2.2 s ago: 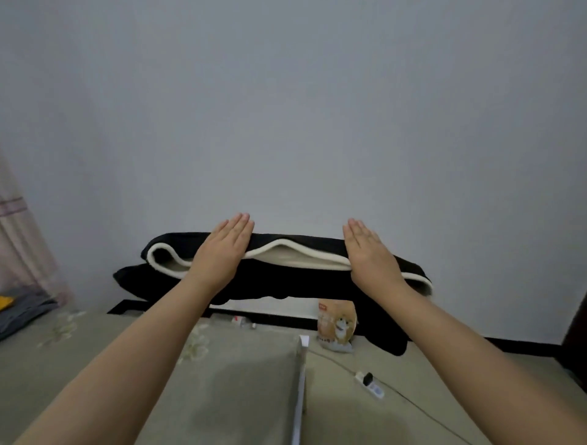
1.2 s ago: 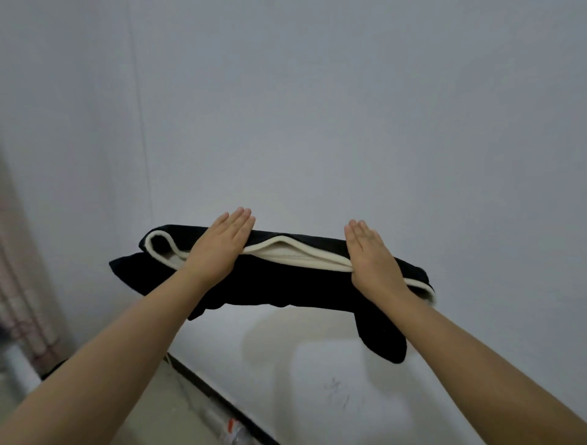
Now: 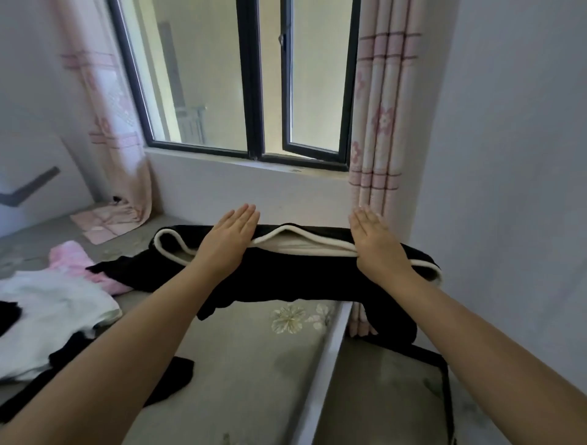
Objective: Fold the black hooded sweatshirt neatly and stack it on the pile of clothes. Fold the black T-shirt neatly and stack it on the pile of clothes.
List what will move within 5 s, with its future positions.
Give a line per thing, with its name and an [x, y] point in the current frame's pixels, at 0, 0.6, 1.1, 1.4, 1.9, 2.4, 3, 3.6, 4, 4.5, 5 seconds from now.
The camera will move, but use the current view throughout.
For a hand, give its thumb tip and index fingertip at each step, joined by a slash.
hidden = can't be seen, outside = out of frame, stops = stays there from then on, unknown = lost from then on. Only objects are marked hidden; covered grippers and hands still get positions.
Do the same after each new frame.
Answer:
black hooded sweatshirt with cream lining: [293, 264] [288, 237] [296, 244] [299, 267] [289, 248] stops
black long-sleeved T-shirt: [165, 378] [165, 378] [165, 378] [165, 378] [165, 378] [165, 378] [120, 384] [182, 408] [186, 398] [187, 387] [193, 398]
left hand: [238, 233]/[257, 202] [260, 194]/[270, 180] [274, 223]/[280, 211] [284, 263]/[286, 251] [268, 278]/[262, 270] [187, 404]/[164, 406] outside [192, 443]/outside [235, 411]/[216, 410] [232, 370]/[234, 374] [178, 438]/[186, 429]
right hand: [366, 243]/[350, 204] [327, 201]/[319, 182] [320, 237]/[313, 223] [310, 275]/[306, 260] [290, 275]/[285, 264] [209, 346]/[195, 338] [176, 379]/[172, 376] [279, 360]/[276, 366] [256, 361]/[258, 362] [302, 362]/[284, 371] [249, 351]/[243, 356]

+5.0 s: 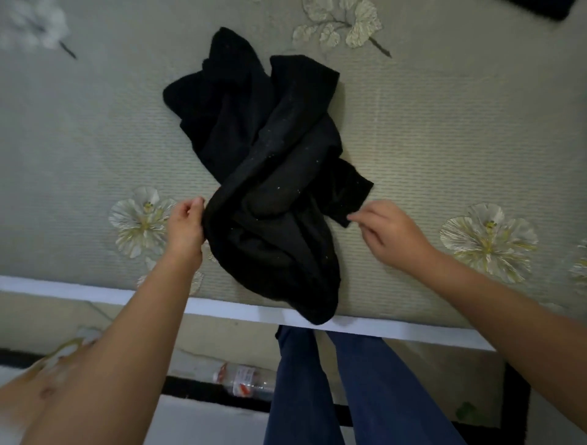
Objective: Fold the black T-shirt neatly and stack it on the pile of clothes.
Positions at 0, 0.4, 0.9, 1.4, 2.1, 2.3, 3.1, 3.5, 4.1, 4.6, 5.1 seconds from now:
black long-sleeved T-shirt: [268, 170] [276, 163] [278, 163] [303, 164] [298, 162] [292, 150] outside hidden [219, 243] [254, 193] [269, 166]
left hand: [199, 195]/[208, 200] [259, 279]/[251, 267] [213, 200]/[212, 204] [317, 242]/[310, 224] [365, 266]/[366, 256] [328, 220]/[316, 205] unknown
right hand: [364, 226]/[352, 217] [271, 200]/[255, 194] [358, 137]/[367, 151] [445, 198]/[448, 180] [435, 177]/[439, 173] [484, 152]/[480, 149] unknown

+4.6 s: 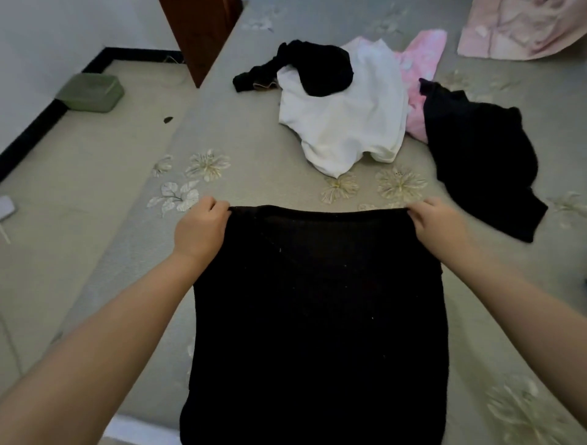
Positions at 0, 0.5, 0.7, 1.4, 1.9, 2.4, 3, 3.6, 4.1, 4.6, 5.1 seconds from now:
black long-sleeved T-shirt: [319, 339] [313, 288] [318, 282] [319, 315] [293, 320] [281, 325] [314, 323] [323, 314] [326, 306] [316, 295] [313, 300]
left hand: [223, 215]/[220, 221] [258, 187]/[257, 193] [267, 191]/[263, 189] [226, 312]/[226, 300] [192, 403]/[195, 403] [174, 401]/[179, 399] [267, 289]/[271, 275] [269, 230]/[274, 231] [257, 229]/[262, 230] [238, 206]/[245, 200] [238, 255]/[246, 254]
right hand: [413, 212]/[410, 208] [384, 194]/[384, 193] [378, 197]/[378, 192] [277, 312]/[280, 290] [267, 348]/[262, 320] [225, 423]/[217, 408] [374, 334]/[377, 334] [393, 285]/[394, 281] [403, 260]/[403, 259] [374, 240]/[377, 237] [377, 247]/[388, 233]

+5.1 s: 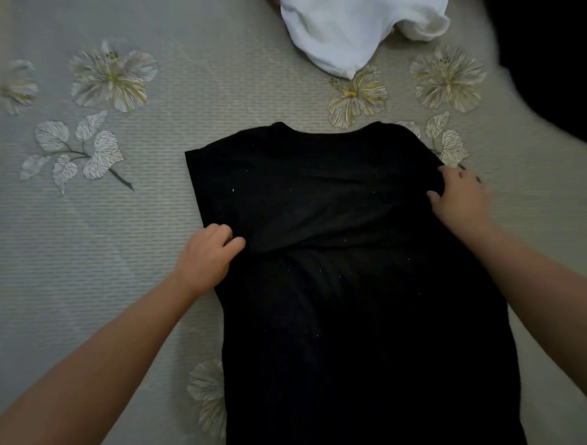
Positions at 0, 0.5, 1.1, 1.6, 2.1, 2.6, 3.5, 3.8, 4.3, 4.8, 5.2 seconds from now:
black long-sleeved T-shirt: [358, 294] [359, 300] [339, 297] [337, 303] [372, 340] [335, 301] [372, 310] [345, 304] [340, 291] [338, 293] [350, 291]
left hand: [225, 247]/[237, 241] [234, 270]/[229, 252] [364, 317]/[359, 274] [399, 340]/[385, 294] [282, 324]/[257, 300] [260, 281]/[218, 265] [237, 187]/[217, 164] [225, 280]/[213, 259] [245, 230]/[228, 226] [233, 246]/[226, 257] [213, 214]/[210, 215]
right hand: [431, 193]/[446, 168] [410, 207]/[421, 181] [497, 377]/[518, 370] outside [460, 249]/[471, 263] [424, 279]/[431, 239] [533, 237]/[528, 217] [479, 291]/[474, 278] [441, 233]/[422, 206] [459, 226]/[451, 222] [514, 189]/[513, 190]

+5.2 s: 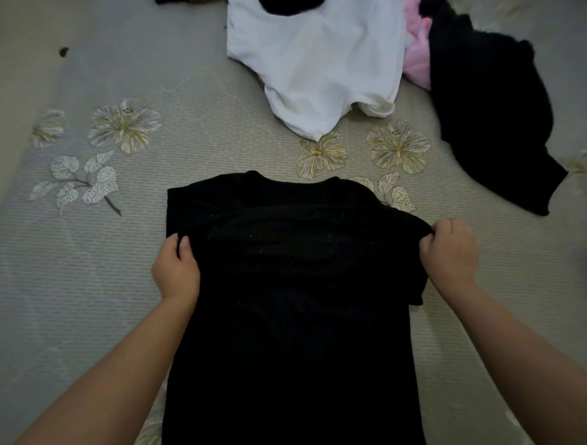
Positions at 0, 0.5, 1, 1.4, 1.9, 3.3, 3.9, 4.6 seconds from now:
left hand: [179, 238]/[179, 240] [182, 243]/[165, 231] [173, 259]/[166, 264] [171, 265]/[163, 248] [201, 215]/[198, 223] [194, 278]/[189, 281] [239, 251]/[226, 223] [262, 303]/[258, 273]
right hand: [437, 237]/[439, 239] [397, 256]/[403, 239] [414, 219]/[412, 208] [418, 216]/[420, 209] [382, 291]/[378, 250] [374, 300]/[362, 265] [336, 255]/[346, 230] [338, 265]/[346, 242]

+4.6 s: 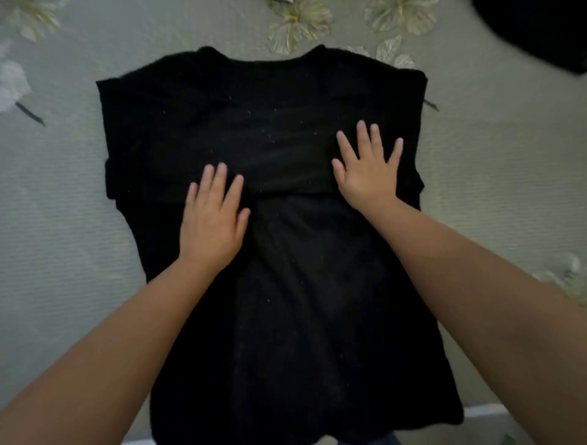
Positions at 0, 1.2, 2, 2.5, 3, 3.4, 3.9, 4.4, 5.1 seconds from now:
black long-sleeved T-shirt: [289, 239] [276, 218] [281, 236] [286, 295] [286, 250] [284, 224] [288, 223] [281, 206] [286, 198]
left hand: [244, 209]/[233, 175] outside/[233, 404] outside outside [88, 294]/[100, 221] [138, 124]/[143, 106] [184, 148]/[165, 117] [135, 289]/[125, 287] [95, 312]/[98, 323]
right hand: [332, 159]/[340, 130] [485, 389]/[485, 384] [531, 443]/[482, 401] outside [566, 258]/[566, 194] [459, 126]/[455, 129] [401, 128]/[423, 95] [433, 255]/[430, 268] [460, 269]/[468, 272]

